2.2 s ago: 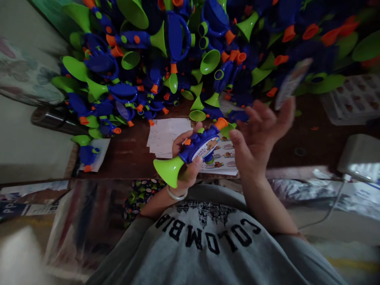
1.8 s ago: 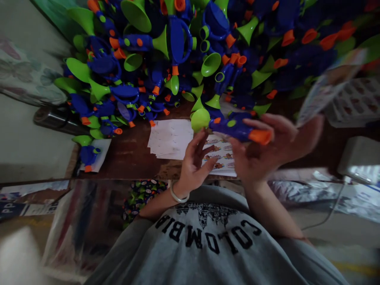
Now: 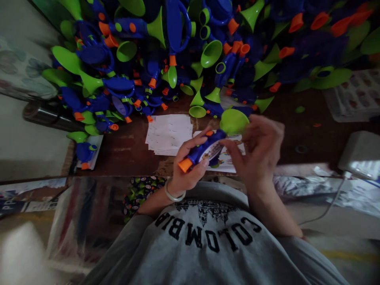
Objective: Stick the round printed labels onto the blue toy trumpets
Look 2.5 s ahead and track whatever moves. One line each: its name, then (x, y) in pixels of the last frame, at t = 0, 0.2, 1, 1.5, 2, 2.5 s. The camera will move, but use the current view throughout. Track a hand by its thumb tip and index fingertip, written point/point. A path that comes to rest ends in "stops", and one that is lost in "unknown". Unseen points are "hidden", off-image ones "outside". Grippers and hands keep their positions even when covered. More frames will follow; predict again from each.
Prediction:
blue toy trumpet with green bell: (208, 146) (144, 139) (141, 151) stops
sheet of printed labels: (226, 157) (226, 157) (222, 145) (223, 147) (223, 156) (217, 156)
round printed label: (212, 151) (189, 152) (139, 153) stops
left hand: (206, 163)/(203, 142) (156, 150)/(148, 136) (193, 145)/(193, 139) (205, 152)/(206, 143) (208, 156)/(209, 152) (211, 151)/(207, 164)
right hand: (225, 140)/(243, 121) (220, 154)/(221, 143) (234, 160)/(226, 162) (249, 166)/(241, 147) (237, 157)/(233, 155) (216, 159)/(210, 150)

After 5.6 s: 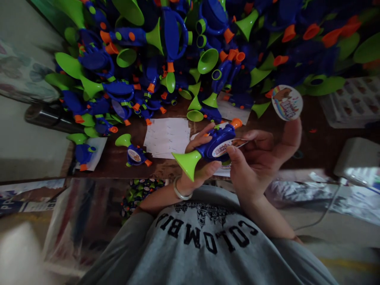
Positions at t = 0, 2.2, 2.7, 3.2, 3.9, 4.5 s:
blue toy trumpet with green bell: (216, 143) (207, 146) (207, 142) (205, 141) (203, 141) (205, 145)
round printed label: (287, 103) hidden (215, 150) (215, 147) (213, 147) (212, 150)
left hand: (215, 167)/(207, 144) (223, 175)/(208, 132) (207, 163)/(203, 130) (210, 164)/(204, 132) (207, 157)/(204, 135) (209, 164)/(205, 142)

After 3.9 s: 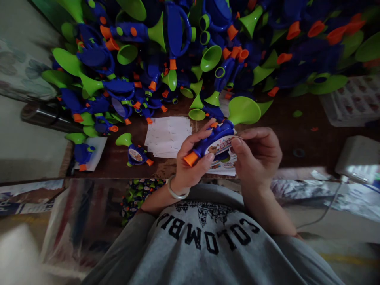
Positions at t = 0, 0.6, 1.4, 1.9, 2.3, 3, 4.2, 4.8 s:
blue toy trumpet with green bell: (215, 139) (220, 144) (135, 144) stops
sheet of printed labels: (223, 164) (223, 164) (223, 164) (219, 149) (221, 147) (218, 131) (201, 135) (200, 132)
round printed label: (220, 146) (220, 149) (159, 144) (140, 143) stops
round printed label: hidden hidden hidden hidden hidden hidden (214, 154) (232, 125)
left hand: (213, 156)/(210, 133) (215, 163)/(212, 141) (161, 157)/(155, 146) (206, 153)/(199, 137) (211, 154)/(207, 136) (210, 139)/(210, 135) (197, 133)/(197, 129) (200, 137)/(199, 132)
right hand: (231, 139)/(238, 138) (227, 139)/(233, 140) (221, 146)/(232, 124) (221, 147)/(225, 125) (222, 140)/(227, 122) (230, 132)/(232, 123) (220, 151)/(236, 135) (222, 149)/(222, 143)

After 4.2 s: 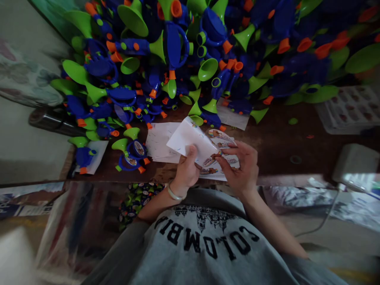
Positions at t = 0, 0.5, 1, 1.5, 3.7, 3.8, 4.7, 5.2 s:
blue toy trumpet with green bell: (221, 84) (221, 84) (221, 84) (221, 84) hidden (224, 150) (216, 149) (216, 148)
sheet of printed labels: (194, 143) (193, 140) (197, 140) (208, 149) (219, 161) stops
round printed label: hidden (208, 161) (209, 163) (207, 179) hidden hidden (222, 153) (222, 152)
round printed label: (210, 160) (227, 132) (228, 141) (236, 186) hidden (285, 107) (280, 117) (281, 117)
left hand: (193, 139)/(195, 135) (196, 143)/(196, 138) (199, 146)/(198, 141) (205, 150)/(200, 143) (214, 149)/(212, 135) (223, 163)/(220, 142) (219, 164)/(211, 144) (219, 159)/(209, 146)
right hand: (216, 157)/(231, 142) (218, 155)/(218, 150) (219, 156)/(217, 155) (217, 184)/(216, 182) unknown

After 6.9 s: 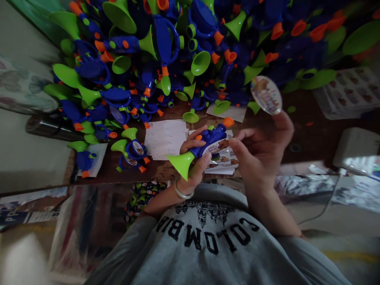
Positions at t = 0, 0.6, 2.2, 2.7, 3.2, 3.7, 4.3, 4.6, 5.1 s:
blue toy trumpet with green bell: (210, 142) (207, 147) (217, 134) (196, 143) (195, 144) (192, 144) (195, 144) (126, 141) (135, 145)
round printed label: (216, 147) (211, 149) (218, 139) hidden hidden hidden hidden hidden hidden
round printed label: hidden (273, 95) hidden (199, 144) (198, 148) (196, 149) (196, 149) hidden hidden
left hand: (209, 155)/(204, 141) (206, 157)/(197, 148) (212, 158)/(202, 141) (207, 160)/(197, 131) (209, 162)/(200, 132) (206, 160)/(200, 137) (206, 160)/(198, 134) (141, 147)/(129, 135) (157, 151)/(154, 143)

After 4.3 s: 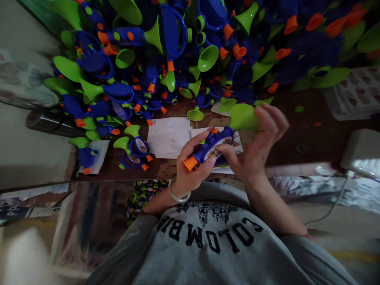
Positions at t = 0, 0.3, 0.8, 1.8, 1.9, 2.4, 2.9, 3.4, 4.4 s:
blue toy trumpet with green bell: (215, 144) (131, 138) (139, 143) (144, 145) stops
sheet of printed labels: (226, 160) (226, 160) (226, 160) (222, 150) (222, 150) (219, 151) (219, 154) (218, 152) (216, 148)
round printed label: (217, 149) hidden hidden (146, 144) stops
round printed label: hidden hidden hidden (230, 137) (231, 137) (216, 163) (237, 118) (260, 122) (261, 114)
left hand: (213, 160)/(206, 133) (145, 144)/(133, 132) (160, 149)/(157, 141) (227, 139)/(229, 131) (227, 139)/(230, 131) (224, 129)/(223, 118) (224, 137)/(228, 126) (227, 135)/(230, 127) (189, 106)/(191, 105)
right hand: (225, 138)/(260, 104) (222, 139)/(231, 123) (223, 136)/(226, 122) (227, 146)/(221, 145) (227, 147)/(221, 146) (223, 164)/(222, 170) (227, 153)/(225, 143) (233, 154)/(231, 146) (219, 153)/(249, 132)

